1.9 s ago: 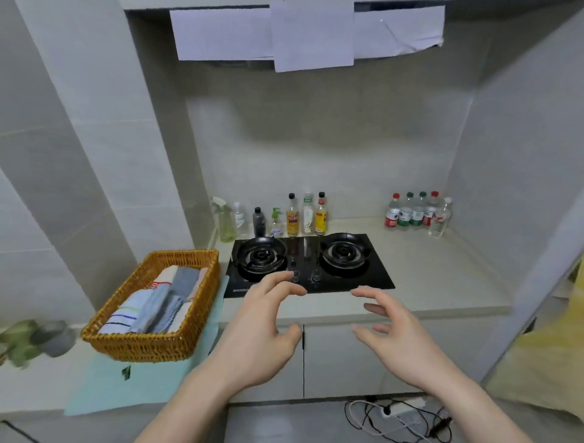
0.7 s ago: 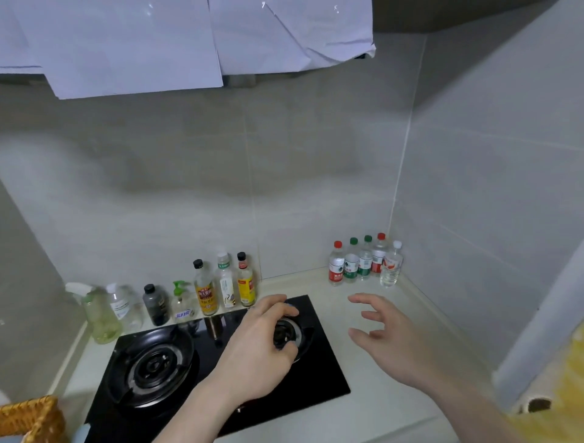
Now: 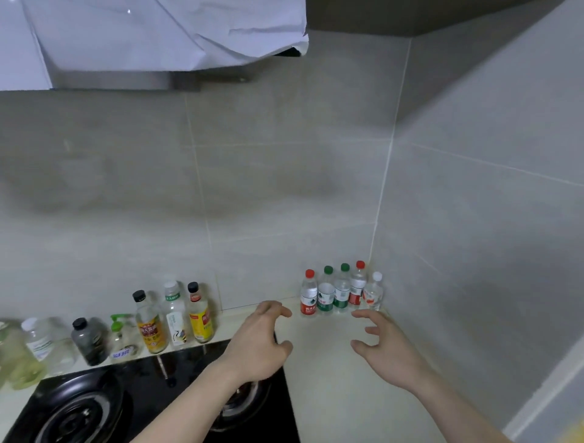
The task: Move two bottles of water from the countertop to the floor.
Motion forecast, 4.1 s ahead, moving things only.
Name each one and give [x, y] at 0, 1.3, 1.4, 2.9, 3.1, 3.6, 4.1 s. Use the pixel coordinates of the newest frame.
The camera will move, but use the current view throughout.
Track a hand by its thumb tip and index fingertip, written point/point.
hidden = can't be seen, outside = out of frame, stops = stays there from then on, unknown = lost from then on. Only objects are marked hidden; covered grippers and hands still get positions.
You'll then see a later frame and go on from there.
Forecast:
red-capped water bottle: [308, 293] [313, 296] [312, 297] outside outside hidden hidden
white-capped clear water bottle: [372, 293] [369, 298] [368, 298] outside outside outside hidden
left hand: [288, 343]/[293, 313] [317, 290]/[315, 269] [315, 291]/[314, 272] outside outside unknown
right hand: [353, 340]/[351, 314] [373, 292]/[372, 269] [372, 288]/[370, 272] outside outside outside unknown

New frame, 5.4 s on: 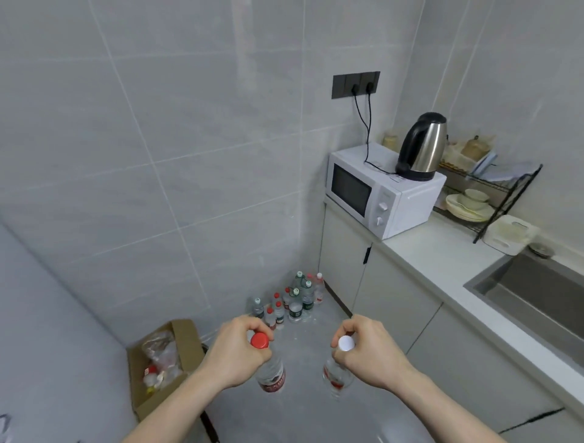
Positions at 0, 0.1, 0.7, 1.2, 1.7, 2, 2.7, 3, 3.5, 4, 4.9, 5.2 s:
red-capped water bottle: [268, 367] [255, 349] [220, 277] [231, 263] [240, 291] [244, 302] [249, 300] [250, 303] hidden hidden [254, 303] [253, 296]
white-capped clear water bottle: [339, 367] [323, 348] [262, 276] [264, 262] [261, 291] [258, 307] [257, 313] stops
left hand: [268, 353]/[273, 345] [257, 336]/[262, 329] [223, 273]/[229, 270] [229, 266]/[231, 265] [239, 294]/[240, 292] [242, 305]/[243, 304] [250, 302]/[251, 301] [250, 302]/[250, 301] [260, 299]/[259, 297] [262, 300]/[260, 296] [250, 304]/[255, 305] [248, 301]/[252, 299]
right hand: [339, 352]/[339, 350] [326, 334]/[325, 333] [269, 275]/[266, 274] [265, 265]/[264, 264] [263, 296]/[260, 293] [260, 311]/[257, 309] [257, 316]/[255, 315] [258, 317]/[257, 316] [260, 318]/[260, 314] [261, 318]/[260, 315] [264, 316]/[264, 312] [269, 308]/[269, 305]

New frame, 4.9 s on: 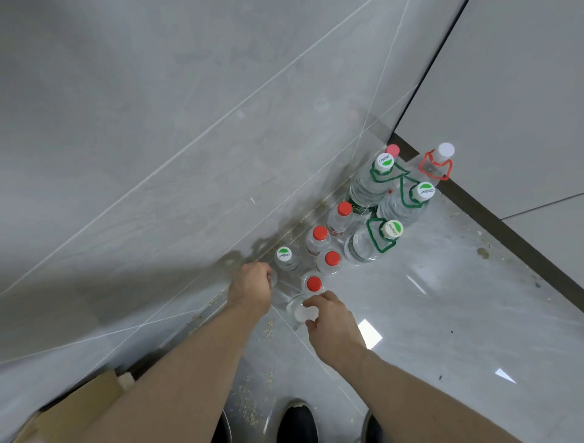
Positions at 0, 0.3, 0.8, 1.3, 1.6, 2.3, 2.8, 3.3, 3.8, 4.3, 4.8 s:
red-capped water bottle: [270, 278] [263, 279] [250, 299] [250, 299] hidden hidden hidden hidden hidden hidden hidden
left hand: [260, 283]/[272, 280] [251, 300]/[263, 282] unknown
right hand: [311, 319]/[305, 302] [333, 329]/[326, 304] unknown

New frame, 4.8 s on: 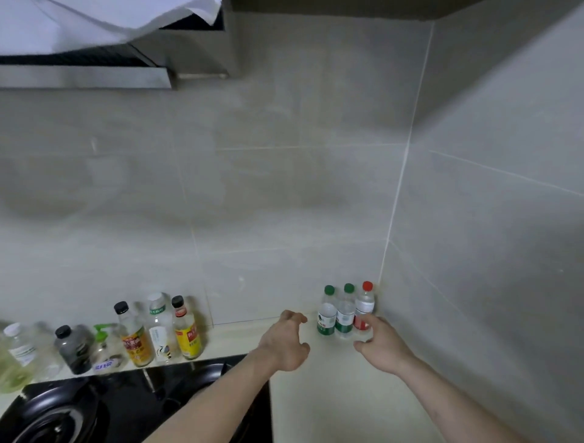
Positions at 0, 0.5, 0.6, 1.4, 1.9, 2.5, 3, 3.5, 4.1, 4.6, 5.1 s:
green-capped water bottle: [327, 311] [327, 311] [329, 312] [328, 317] [331, 322] [290, 410] outside hidden hidden hidden hidden
green-capped water bottle: [346, 311] [346, 311] [346, 311] [344, 313] [349, 322] [342, 400] outside hidden hidden hidden hidden
left hand: [305, 345]/[305, 318] [326, 313]/[323, 289] [327, 310]/[326, 285] [327, 310]/[331, 286] [332, 322]/[338, 313] [291, 394]/[292, 375] outside unknown
right hand: [358, 345]/[354, 320] [357, 315]/[354, 294] [358, 313]/[354, 288] [349, 303]/[344, 280] [353, 322]/[351, 320] [343, 380]/[334, 381] outside unknown

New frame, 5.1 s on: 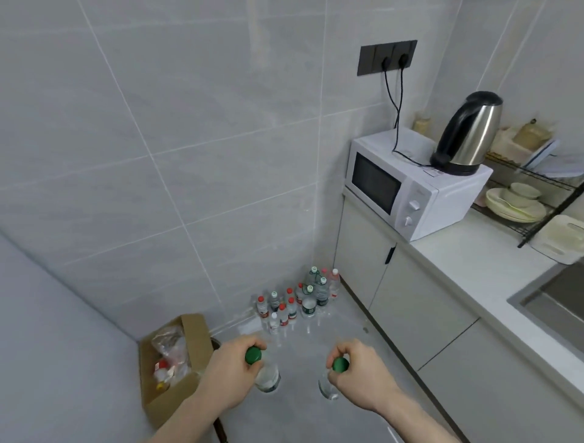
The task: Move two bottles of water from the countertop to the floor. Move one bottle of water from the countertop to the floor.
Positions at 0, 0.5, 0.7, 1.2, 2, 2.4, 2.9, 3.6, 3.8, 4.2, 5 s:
green-capped water bottle: [264, 371] [235, 300] [229, 288] [239, 296] [253, 310] [252, 307] [254, 273] hidden hidden hidden hidden
green-capped water bottle: [332, 379] [284, 300] [265, 282] [258, 298] [259, 317] [259, 314] [261, 282] hidden hidden hidden hidden
left hand: [264, 361]/[268, 348] [231, 294]/[237, 288] [226, 286]/[230, 282] [238, 296]/[241, 294] [249, 312]/[253, 311] [246, 311]/[253, 305] [251, 286]/[258, 282] [331, 297]/[351, 292] [387, 384]/[418, 385] unknown
right hand: [338, 375]/[331, 373] [288, 302]/[282, 299] [268, 291]/[266, 289] [260, 309]/[257, 305] [258, 326]/[256, 324] [257, 328]/[256, 320] [281, 296]/[283, 289] [356, 332]/[378, 323] outside unknown

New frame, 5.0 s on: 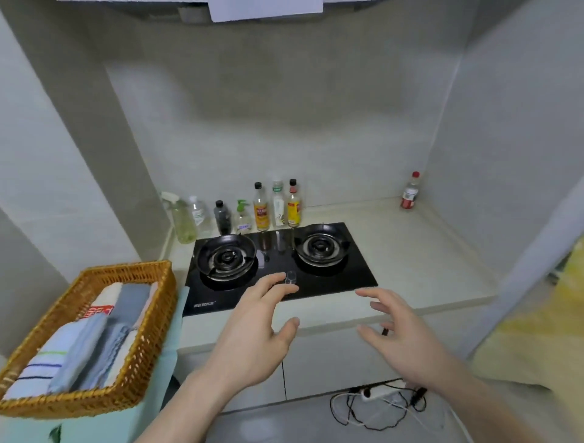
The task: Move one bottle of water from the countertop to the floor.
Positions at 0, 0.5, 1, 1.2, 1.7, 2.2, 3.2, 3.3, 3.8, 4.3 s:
red-capped water bottle: [411, 192] [411, 192] [411, 192] [411, 192] [411, 192] [411, 197] [368, 231] [354, 237] [266, 358] outside
left hand: [298, 318]/[299, 285] [363, 230]/[363, 211] [369, 192]/[369, 180] [371, 189]/[371, 177] [375, 189]/[369, 182] [367, 193]/[362, 185] [340, 219]/[330, 209] [330, 236]/[318, 225] outside outside
right hand: [358, 325]/[355, 293] [409, 231]/[408, 212] [406, 193]/[405, 179] [408, 185]/[407, 173] [410, 183]/[408, 174] [413, 182]/[414, 175] [378, 204]/[376, 205] [366, 211]/[363, 213] [276, 337]/[274, 336] outside

